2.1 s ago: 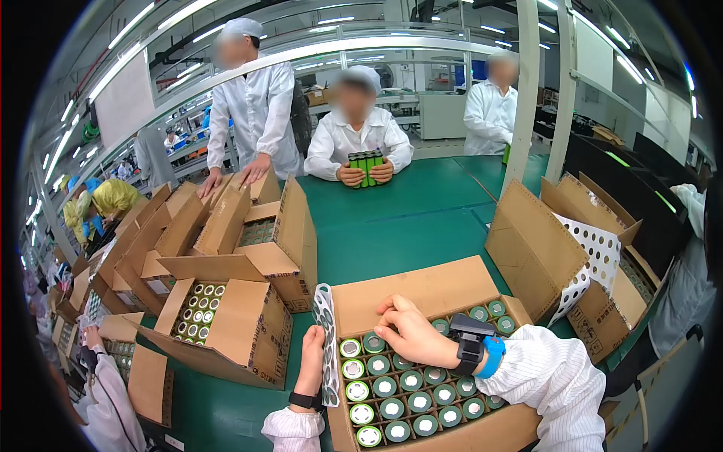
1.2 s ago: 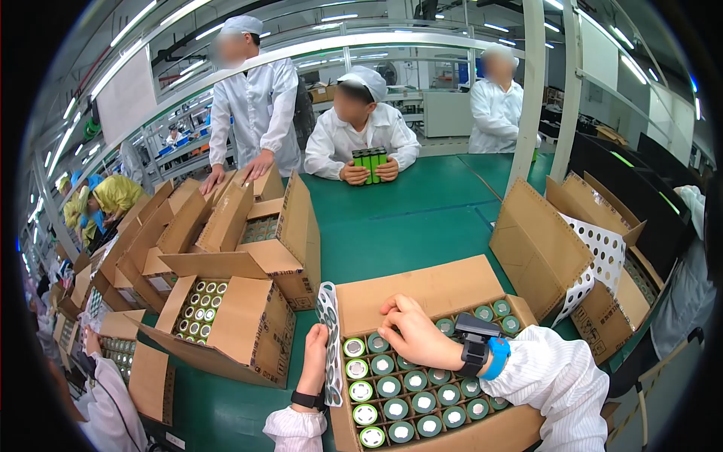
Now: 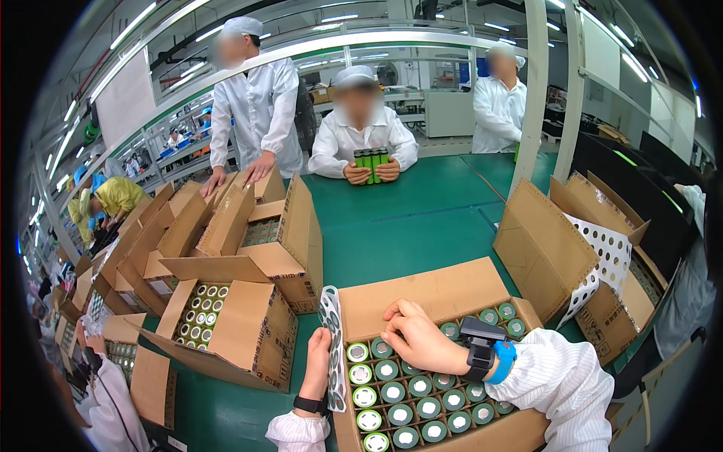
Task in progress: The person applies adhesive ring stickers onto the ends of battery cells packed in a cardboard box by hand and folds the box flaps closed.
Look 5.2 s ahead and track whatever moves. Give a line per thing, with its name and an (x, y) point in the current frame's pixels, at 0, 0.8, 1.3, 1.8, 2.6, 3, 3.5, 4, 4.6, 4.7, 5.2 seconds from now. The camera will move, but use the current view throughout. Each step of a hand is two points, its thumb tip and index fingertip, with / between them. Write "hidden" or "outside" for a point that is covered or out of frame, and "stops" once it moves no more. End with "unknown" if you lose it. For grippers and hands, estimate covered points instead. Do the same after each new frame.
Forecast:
white backing sheet of green ring stickers: (333, 348) (333, 349) (333, 349) (333, 349) (327, 349) (317, 360) (349, 402) (349, 393) (336, 352) stops
green ring sticker: hidden hidden hidden hidden hidden hidden (380, 369) (376, 362) (385, 356) (381, 372) (370, 424)
left hand: (326, 329)/(335, 337) (326, 329)/(334, 338) (326, 330)/(333, 338) (325, 330)/(334, 338) (308, 324)/(314, 331) (278, 327)/(289, 331) (336, 368)/(336, 379) (332, 355)/(328, 369) (322, 326)/(335, 335) (326, 327)/(338, 337) (328, 327)/(338, 334)

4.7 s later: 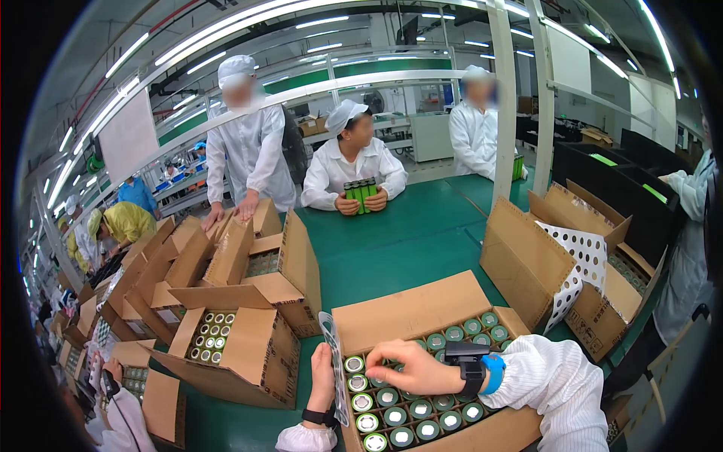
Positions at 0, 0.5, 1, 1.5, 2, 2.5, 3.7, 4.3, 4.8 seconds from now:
green ring sticker: (373, 375) (368, 422) (373, 441) (374, 442) (373, 441) (373, 440) hidden hidden hidden
right hand: (372, 374)/(372, 370) (370, 418)/(378, 414) (369, 428)/(376, 426) (370, 432)/(378, 428) (371, 430)/(379, 428) (371, 432)/(379, 427) outside/(373, 449) unknown

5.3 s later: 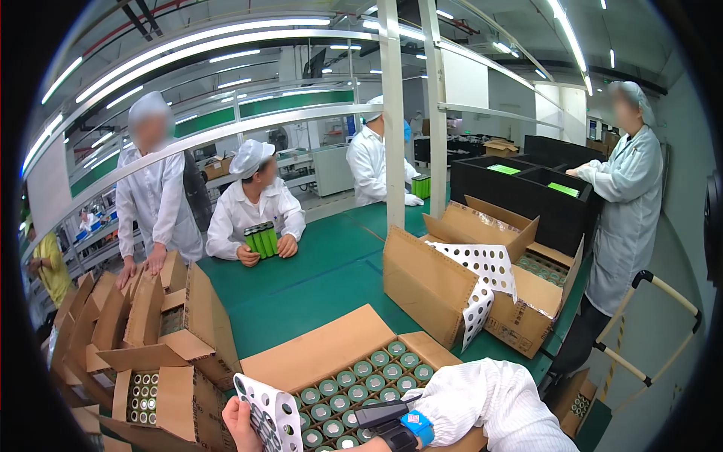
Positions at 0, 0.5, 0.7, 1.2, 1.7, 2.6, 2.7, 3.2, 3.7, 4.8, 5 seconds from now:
white backing sheet of green ring stickers: hidden (272, 419) (275, 422) (281, 442) outside (255, 397) (257, 396) (243, 402) (248, 398) stops
green ring sticker: hidden hidden hidden (300, 414) (277, 406) (257, 405) (261, 402) (272, 427) outside outside outside

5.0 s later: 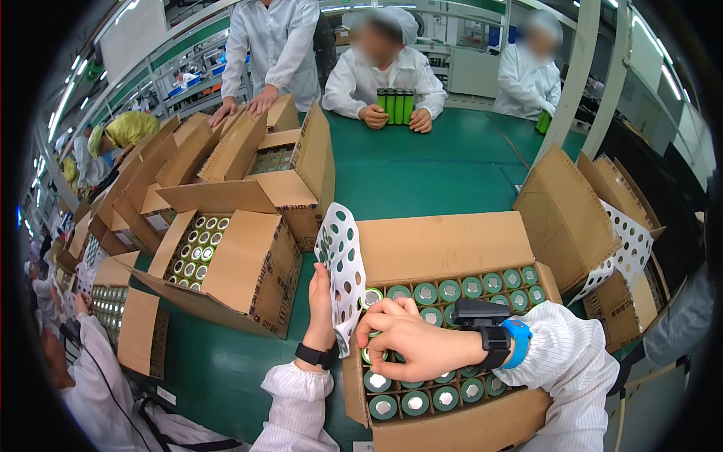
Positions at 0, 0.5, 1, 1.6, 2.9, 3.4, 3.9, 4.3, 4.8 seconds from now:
white backing sheet of green ring stickers: (341, 275) (341, 274) (342, 274) (348, 280) (334, 294) (370, 329) (356, 342) (352, 343) (333, 339)
green ring sticker: hidden hidden hidden hidden (344, 244) (400, 275) (389, 283) (394, 290) (394, 269)
left hand: (314, 263)/(338, 259) (318, 264)/(337, 264) (316, 264)/(338, 262) (313, 261)/(333, 256) (302, 259)/(309, 255) (335, 280)/(340, 276) (325, 270)/(334, 284) (328, 270)/(336, 286) (306, 263)/(325, 275)
right hand: (380, 366)/(390, 366) (383, 365)/(395, 365) (381, 369)/(385, 364) (389, 403)/(386, 396) (392, 435)/(397, 428) (392, 287)/(395, 251) (390, 288)/(391, 269) (395, 286)/(399, 274) (410, 272)/(413, 263)

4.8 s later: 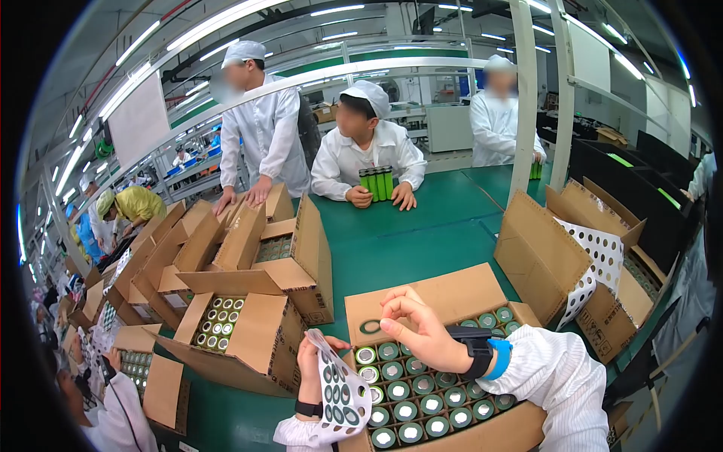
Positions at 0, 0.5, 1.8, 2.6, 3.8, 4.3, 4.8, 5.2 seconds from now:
white backing sheet of green ring stickers: (339, 390) (311, 384) stops
green ring sticker: (371, 327) (371, 392) stops
left hand: (310, 332)/(327, 340) (308, 347)/(319, 349) (310, 347)/(320, 350) (306, 347)/(320, 348) stops
right hand: (382, 328)/(385, 321) (367, 381)/(373, 379) (369, 380)/(377, 381) (372, 383)/(382, 382) (372, 385)/(380, 383) (373, 386)/(381, 384) (371, 385)/(374, 377) (373, 385)/(375, 374)

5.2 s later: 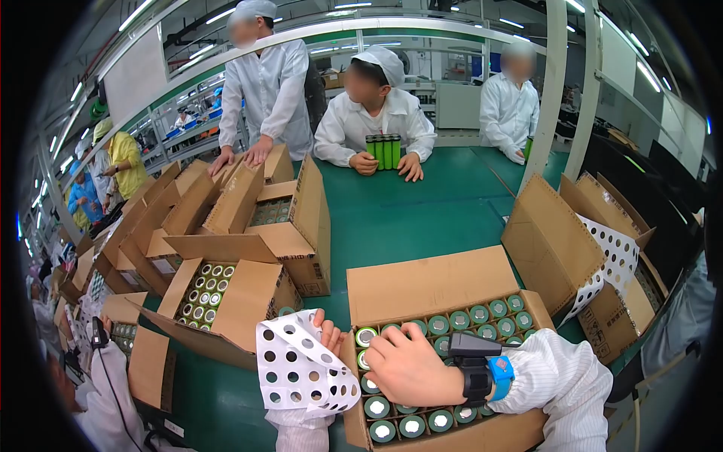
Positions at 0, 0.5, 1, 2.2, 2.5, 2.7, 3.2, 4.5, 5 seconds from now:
white backing sheet of green ring stickers: (303, 365) (302, 365) (306, 363) (295, 341) (321, 343) (349, 375) (353, 385) (310, 343) (320, 339)
left hand: (297, 327)/(317, 328) (300, 326)/(316, 328) (321, 316)/(336, 317) (375, 280)/(389, 283) (309, 303)/(327, 304) (327, 315)/(327, 321) (344, 330)/(342, 338) (305, 328)/(320, 311) (310, 328)/(326, 313)
right hand: (375, 373)/(378, 360) (378, 393)/(361, 381) (376, 398)/(361, 388) (383, 410)/(348, 401) (399, 356)/(385, 340) (391, 319)/(393, 299) (380, 338)/(383, 331) (371, 344)/(377, 345) (371, 345)/(379, 346)

